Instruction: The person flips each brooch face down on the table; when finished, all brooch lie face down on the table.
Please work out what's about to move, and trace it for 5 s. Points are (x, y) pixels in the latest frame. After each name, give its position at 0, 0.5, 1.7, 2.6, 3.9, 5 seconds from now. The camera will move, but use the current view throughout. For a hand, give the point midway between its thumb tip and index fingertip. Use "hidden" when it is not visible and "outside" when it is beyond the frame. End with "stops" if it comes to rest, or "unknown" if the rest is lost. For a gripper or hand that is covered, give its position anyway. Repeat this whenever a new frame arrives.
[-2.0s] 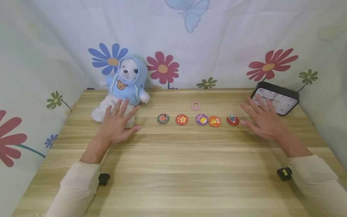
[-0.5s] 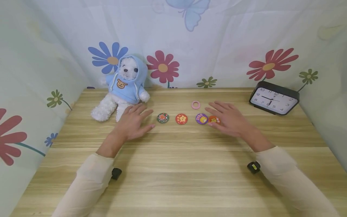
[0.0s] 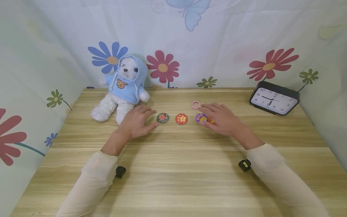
right hand: (195, 116) (190, 116) (171, 116) (165, 115) (162, 119) (162, 118)

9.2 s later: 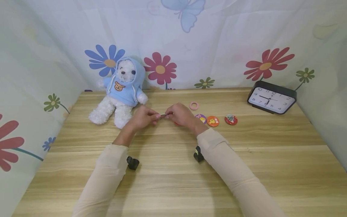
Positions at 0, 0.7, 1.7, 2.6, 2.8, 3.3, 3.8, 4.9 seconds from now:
left hand: (157, 116) (156, 118) (157, 119) (157, 119) (158, 120) (169, 121) (174, 120) (175, 120)
right hand: (162, 117) (161, 120) (161, 118) (161, 117) (163, 117) (173, 117) (178, 120) (178, 120)

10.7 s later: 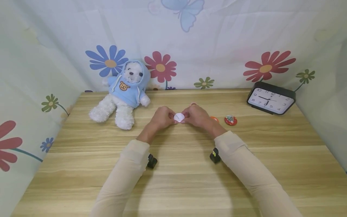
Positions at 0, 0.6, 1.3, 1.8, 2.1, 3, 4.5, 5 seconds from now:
left hand: (173, 119) (174, 116) (188, 118) (192, 119) stops
right hand: (178, 119) (179, 118) (194, 115) (200, 117) stops

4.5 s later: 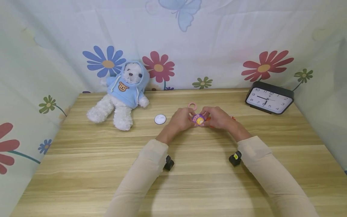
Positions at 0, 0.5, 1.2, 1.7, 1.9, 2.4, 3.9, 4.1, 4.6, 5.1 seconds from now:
left hand: (192, 120) (192, 118) (191, 118) (192, 118) (191, 118) (192, 115) (190, 118) (190, 118) (191, 115) (203, 120)
right hand: (197, 121) (198, 119) (199, 117) (199, 116) (199, 116) (198, 115) (195, 118) (195, 117) (198, 112) (210, 116)

